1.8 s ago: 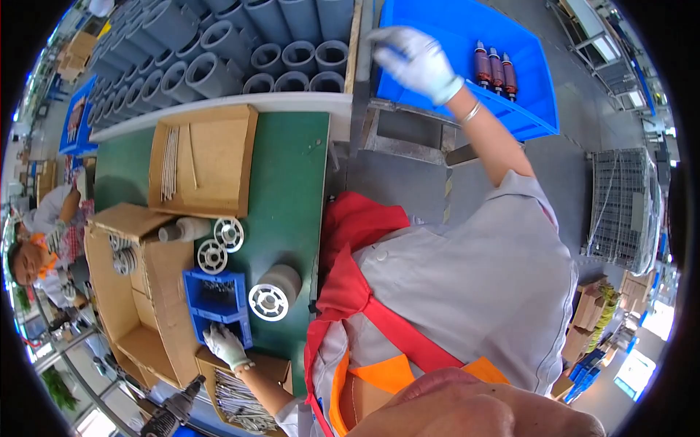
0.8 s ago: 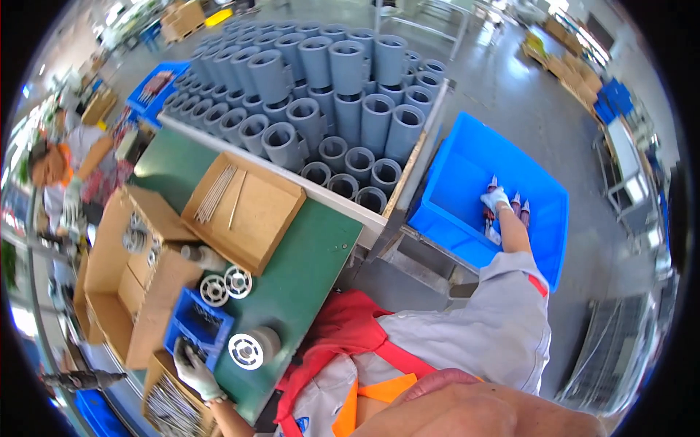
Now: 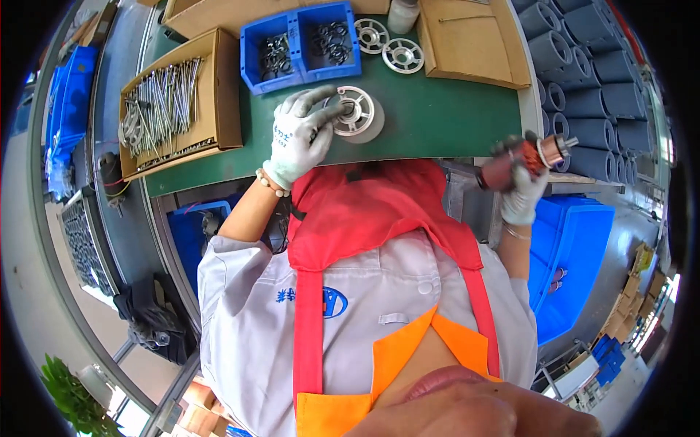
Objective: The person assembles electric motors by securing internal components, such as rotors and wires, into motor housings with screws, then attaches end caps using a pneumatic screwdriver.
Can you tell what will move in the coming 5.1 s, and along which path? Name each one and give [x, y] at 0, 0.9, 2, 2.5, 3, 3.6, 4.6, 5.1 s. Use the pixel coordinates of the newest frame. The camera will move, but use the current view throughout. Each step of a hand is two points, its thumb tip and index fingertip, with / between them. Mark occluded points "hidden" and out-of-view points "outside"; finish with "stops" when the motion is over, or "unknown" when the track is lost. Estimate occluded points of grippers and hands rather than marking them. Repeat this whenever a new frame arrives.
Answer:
red rotor with copper windings: [518, 163] [454, 134] [364, 105] stops
off-white guide sleeve tool: [404, 13] [404, 13] [406, 8] [303, 7] [348, 59] [348, 59] [348, 59] [358, 39]
grey cylindrical motor housing: hidden hidden hidden hidden [557, 51] [541, 105] [452, 137] [366, 410]
silver spoked end plate: [350, 111] [359, 118] [361, 124] [359, 118] [358, 112] stops
left hand: [333, 126]/[343, 108] [369, 146]/[354, 95] [373, 144]/[348, 89] [353, 131]/[351, 114] [300, 135]/[316, 133] [410, 152]/[420, 148] [450, 168]/[442, 100] [310, 344]/outside
right hand: [516, 164]/[528, 137] [465, 139]/[477, 120] [414, 2]/outside [320, 51]/outside [542, 53]/[551, 47] [526, 125]/[535, 118] [437, 182]/[450, 155] [366, 123]/[379, 34]

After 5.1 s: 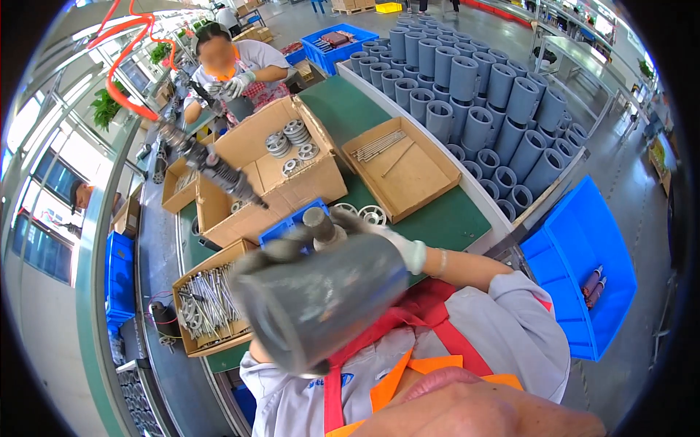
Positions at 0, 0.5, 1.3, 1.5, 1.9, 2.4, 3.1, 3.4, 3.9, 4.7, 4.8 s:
red rotor with copper windings: [349, 264] [349, 264] [349, 264] [349, 264] [349, 264] [372, 277] [348, 265] [335, 261] stops
off-white guide sleeve tool: [324, 231] [294, 238] [312, 250] [300, 246] [346, 188] stops
grey cylindrical motor housing: [319, 300] [305, 243] [332, 259] [329, 265] [332, 264] [357, 278] [346, 270] [337, 271] stops
grey end cap with wires: hidden hidden hidden hidden hidden hidden hidden hidden hidden [265, 385] [254, 365]
left hand: [340, 366]/[271, 242] [327, 275]/[279, 205] [365, 281]/[332, 236] [365, 288]/[333, 245] [362, 296]/[329, 249] [360, 286]/[340, 266] [367, 287]/[342, 266] [339, 326]/[321, 309] outside [250, 395]/[254, 393] [241, 385]/[241, 374]
right hand: [351, 273]/[335, 220] [353, 248]/[340, 220] [323, 245]/[303, 235] [328, 215]/[303, 206] [345, 181]/[339, 165] [370, 275]/[348, 221] [364, 281]/[342, 234] [328, 235]/[324, 230] [323, 219]/[319, 213] [343, 245]/[331, 239] [348, 248]/[335, 243]

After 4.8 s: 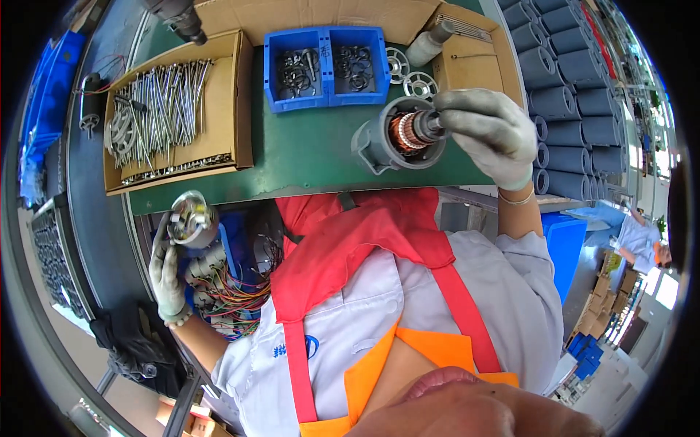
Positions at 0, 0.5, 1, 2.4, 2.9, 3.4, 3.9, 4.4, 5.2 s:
grey cylindrical motor housing: [393, 137] [393, 137] [393, 137] hidden [405, 137] [393, 139] [396, 140] [383, 140] [382, 148]
grey end cap with wires: [191, 220] [488, 151] [500, 114] [437, 129] [506, 102] [488, 109] [491, 115] [482, 119] [429, 130]
left hand: [171, 250]/[172, 232] [416, 212]/[429, 200] [410, 157]/[406, 104] [419, 167]/[414, 102] [426, 157]/[415, 97] [425, 154]/[413, 103] [418, 159]/[406, 106] [424, 163]/[382, 57] [263, 81]/[254, 61]
right hand: [455, 132]/[449, 115] [448, 235]/[558, 155] [470, 163]/[509, 80] [417, 177]/[428, 91] [557, 129]/[498, 76] [523, 120]/[480, 78] [462, 157]/[504, 85] [459, 186]/[486, 85] [418, 182]/[430, 98]

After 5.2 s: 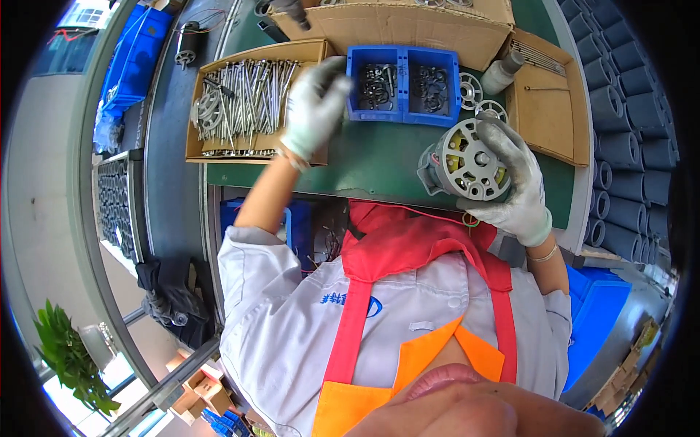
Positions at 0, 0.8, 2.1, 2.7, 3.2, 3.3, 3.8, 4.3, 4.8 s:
long steel bolt: hidden hidden [494, 72] [515, 103] [509, 125] [511, 121] [523, 119] [515, 123] [478, 123]
long steel bolt: hidden hidden [570, 214] [555, 217] hidden hidden hidden hidden [475, 190]
left hand: [340, 90]/[334, 71] [250, 75]/[247, 72] [478, 96]/[494, 81] [483, 118]/[498, 103] [468, 134]/[484, 120] [470, 133]/[484, 118] [471, 149]/[486, 137] [466, 137]/[484, 127] [474, 194]/[473, 117]
right hand: [462, 208]/[481, 129] [524, 129]/[533, 82] [640, 244]/[644, 214] [581, 262]/[577, 230] [500, 227]/[493, 187] [500, 227]/[494, 183] [501, 237]/[494, 191] [501, 225]/[497, 185] [498, 158]/[489, 122]

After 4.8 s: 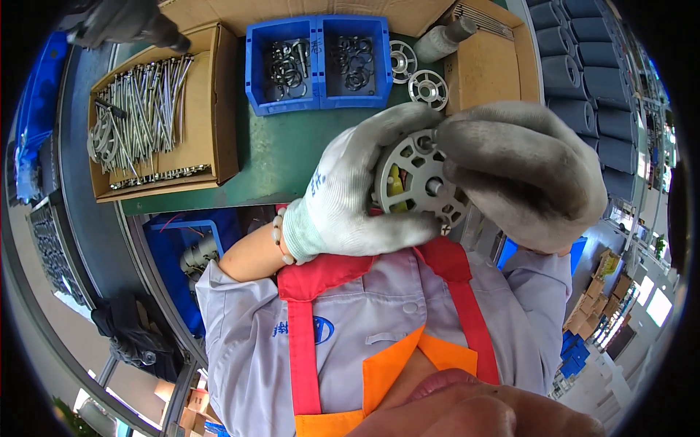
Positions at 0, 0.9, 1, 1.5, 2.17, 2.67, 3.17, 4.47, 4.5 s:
grey end cap with wires: [427, 184] [419, 185] [423, 183] [422, 185] [421, 161] [420, 165] [419, 170] hidden hidden
black pneumatic screwdriver: [129, 22] [129, 22] [129, 22] [129, 22] [529, 135] [534, 167] [538, 33] [321, 324] [311, 335]
left hand: [425, 220]/[422, 120] [400, 281]/[417, 125] [397, 278]/[416, 123] [407, 203]/[407, 121] [383, 147]/[397, 97] [385, 145]/[383, 93] [375, 156]/[380, 102] [297, 143]/[290, 119] [299, 141]/[293, 116]
right hand: [466, 199]/[463, 160] [450, 198]/[461, 179] [450, 194]/[456, 173] [438, 110]/[418, 22] unknown

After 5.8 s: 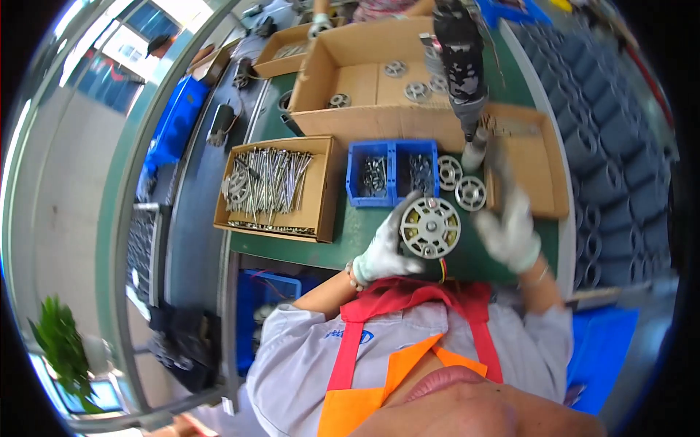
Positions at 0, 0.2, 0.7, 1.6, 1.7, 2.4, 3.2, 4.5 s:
grey cylindrical motor housing: hidden [434, 233] [393, 233] [199, 269] [200, 253] [193, 258] [193, 258] hidden
grey end cap with wires: [430, 227] [447, 215] [337, 183] [192, 257] [201, 244] [194, 237] [194, 237] hidden
left hand: [423, 260]/[414, 195] [442, 258]/[434, 193] [326, 250]/[334, 195] [199, 263]/[176, 266] [206, 256]/[187, 255] [230, 258]/[240, 258] [216, 245]/[218, 238] [360, 173]/[357, 166]
right hand: [472, 213]/[484, 149] [448, 255]/[457, 212] [437, 262]/[426, 258] [479, 226]/[478, 212] [466, 222]/[465, 207] [455, 218]/[451, 205] [488, 222]/[489, 209] [592, 292]/[598, 280]

